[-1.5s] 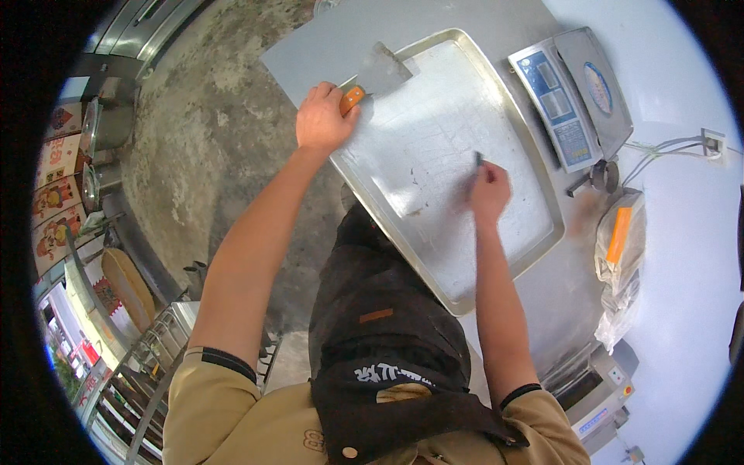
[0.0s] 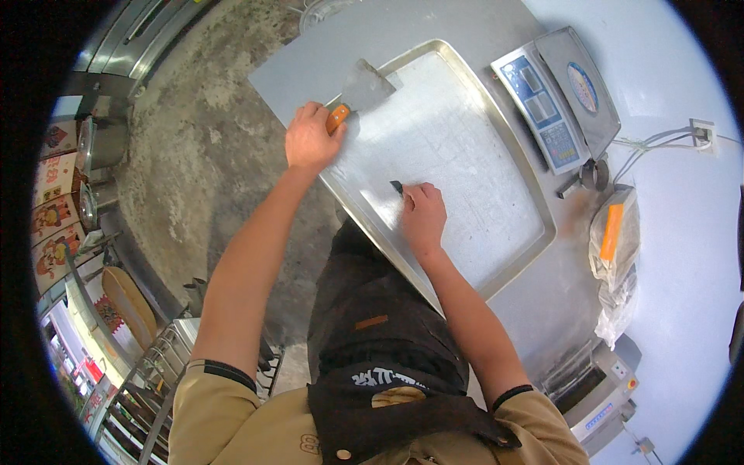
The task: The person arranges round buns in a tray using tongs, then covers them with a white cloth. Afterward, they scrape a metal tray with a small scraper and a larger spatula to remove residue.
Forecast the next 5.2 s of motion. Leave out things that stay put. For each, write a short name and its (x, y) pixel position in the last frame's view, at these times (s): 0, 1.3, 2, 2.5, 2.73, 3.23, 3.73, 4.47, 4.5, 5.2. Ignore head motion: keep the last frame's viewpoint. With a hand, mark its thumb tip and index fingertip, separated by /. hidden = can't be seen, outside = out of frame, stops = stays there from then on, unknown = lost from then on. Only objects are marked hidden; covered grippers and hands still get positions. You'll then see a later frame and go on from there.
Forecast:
wide metal spatula with orange handle: (356, 98) (353, 94) (355, 94) (351, 97) (351, 97) (351, 97) (352, 96) (341, 90) stops
small dark scraper blade: (399, 188) (472, 136) (481, 132) (381, 153) (460, 128) (380, 144) (447, 110) (436, 95) (426, 93) (416, 91)
right hand: (412, 194)/(410, 190) (473, 142)/(475, 140) (478, 137)/(479, 135) (396, 154)/(393, 151) (463, 136)/(463, 134) (391, 149)/(386, 146) (452, 116)/(452, 113) (443, 103)/(442, 101) (433, 102)/(430, 99) (420, 99)/(417, 95)

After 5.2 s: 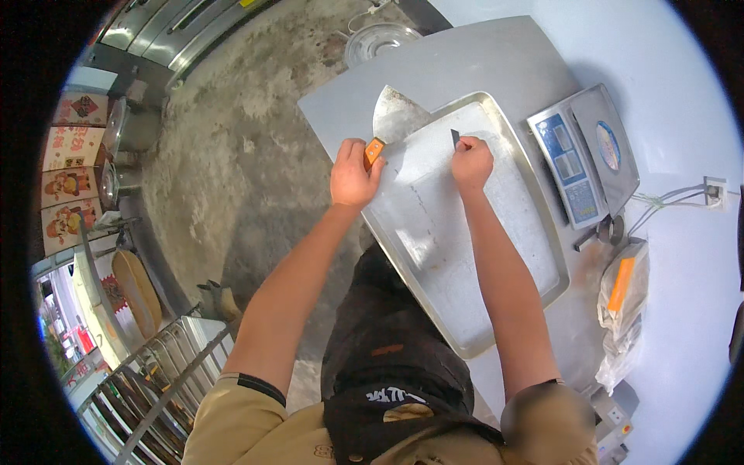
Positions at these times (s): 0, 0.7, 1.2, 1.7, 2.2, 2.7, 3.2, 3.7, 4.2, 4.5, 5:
small dark scraper blade: (456, 138) (492, 154) (492, 160) (462, 162) (397, 189) (429, 163) (388, 194) (393, 180) (391, 172) (399, 171) (442, 171)
right hand: (459, 146)/(457, 142) (493, 159)/(493, 158) (493, 166)/(494, 163) (463, 176)/(462, 174) (406, 199)/(404, 195) (434, 170)/(432, 167) (402, 201)/(395, 194) (407, 187)/(401, 183) (403, 178)/(402, 176) (410, 177)/(409, 174) (451, 176)/(449, 173)

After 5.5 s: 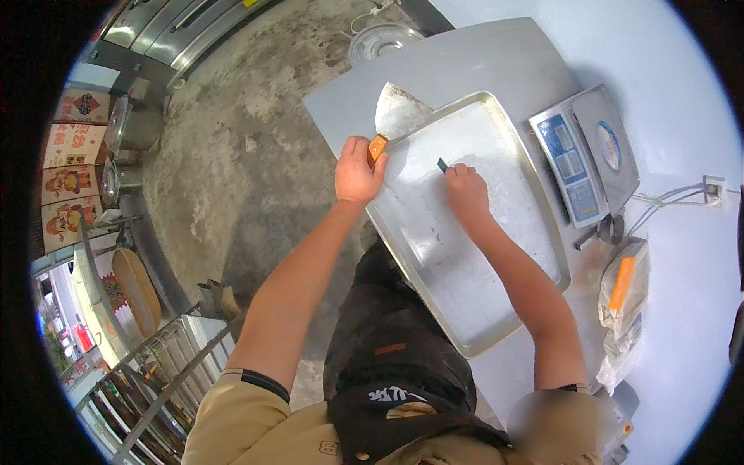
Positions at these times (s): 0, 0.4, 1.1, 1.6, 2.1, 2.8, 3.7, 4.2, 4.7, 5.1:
wide metal spatula with orange handle: (389, 127) (392, 126) (391, 126) (389, 126) (389, 126) (390, 124) (278, 329) (291, 362) (282, 351) (285, 352)
small dark scraper blade: (443, 166) (455, 160) (446, 171) (405, 212) (473, 190) (467, 202) (437, 203) (473, 210) (421, 248) (467, 236)
left hand: (384, 155)/(371, 148) (386, 156)/(372, 148) (385, 155)/(372, 146) (385, 155)/(371, 148) (385, 155)/(371, 148) (384, 154)/(371, 145) (294, 341)/(287, 343) (302, 372)/(300, 370) (296, 359)/(297, 361) (298, 359)/(299, 360)
right hand: (453, 181)/(454, 179) (463, 170)/(463, 165) (457, 181)/(449, 168) (422, 222)/(411, 207) (477, 199)/(477, 194) (471, 209)/(474, 207) (446, 211)/(444, 210) (471, 217)/(470, 215) (433, 253)/(432, 250) (469, 244)/(470, 240)

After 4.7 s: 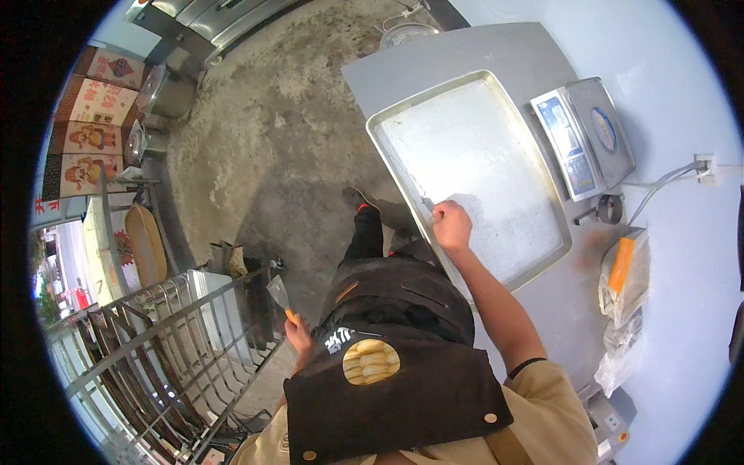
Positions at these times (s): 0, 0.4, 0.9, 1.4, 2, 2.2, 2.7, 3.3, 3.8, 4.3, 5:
small dark scraper blade: (429, 206) (471, 200) (457, 203) (475, 213) (462, 224) (518, 218) (470, 238) (474, 239) (526, 226) (496, 237) (450, 263)
right hand: (439, 212)/(438, 209) (473, 208)/(474, 204) (463, 212)/(463, 209) (479, 218)/(479, 219) (471, 230)/(470, 229) (518, 223)/(520, 222) (476, 244)/(476, 243) (480, 246)/(482, 243) (529, 230)/(530, 229) (503, 243)/(505, 241) (457, 268)/(459, 265)

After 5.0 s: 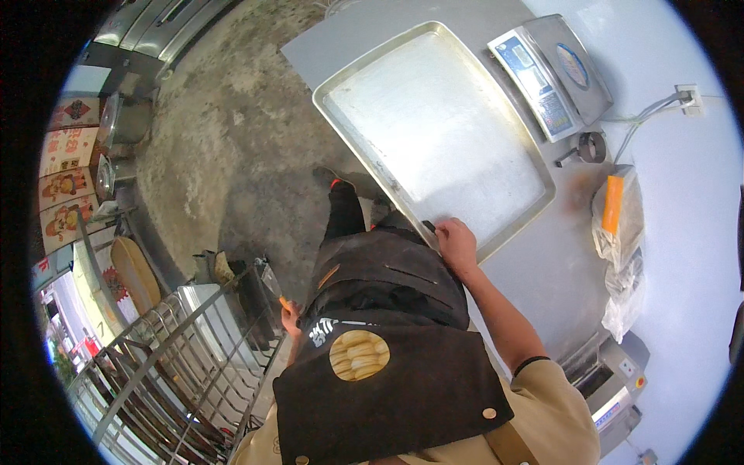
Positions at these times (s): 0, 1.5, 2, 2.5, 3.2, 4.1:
small dark scraper blade: (429, 227) (482, 213) (464, 224) (439, 237) (463, 224) (456, 233)
right hand: (438, 230)/(439, 227) (486, 219)/(490, 217) (470, 230)/(473, 227) (446, 242)/(450, 239) (469, 229)/(472, 226) (460, 240)/(463, 239)

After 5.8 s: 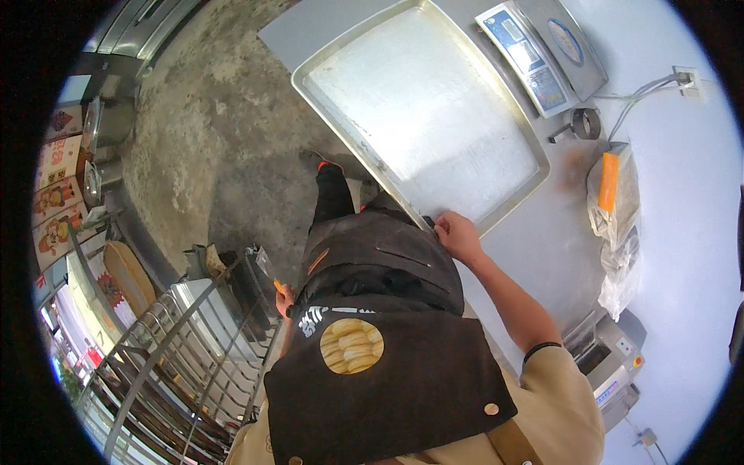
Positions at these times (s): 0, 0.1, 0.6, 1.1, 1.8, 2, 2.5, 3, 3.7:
small dark scraper blade: (429, 222) (436, 217) (445, 208) (444, 207) (444, 215) (437, 220) (452, 210) (443, 218) (453, 208)
right hand: (440, 225)/(442, 223) (444, 221)/(447, 219) (450, 213)/(453, 211) (449, 214)/(451, 213) (449, 220)/(452, 217) (446, 222)/(449, 220) (458, 214)/(461, 212) (449, 223)/(452, 220) (461, 213)/(463, 208)

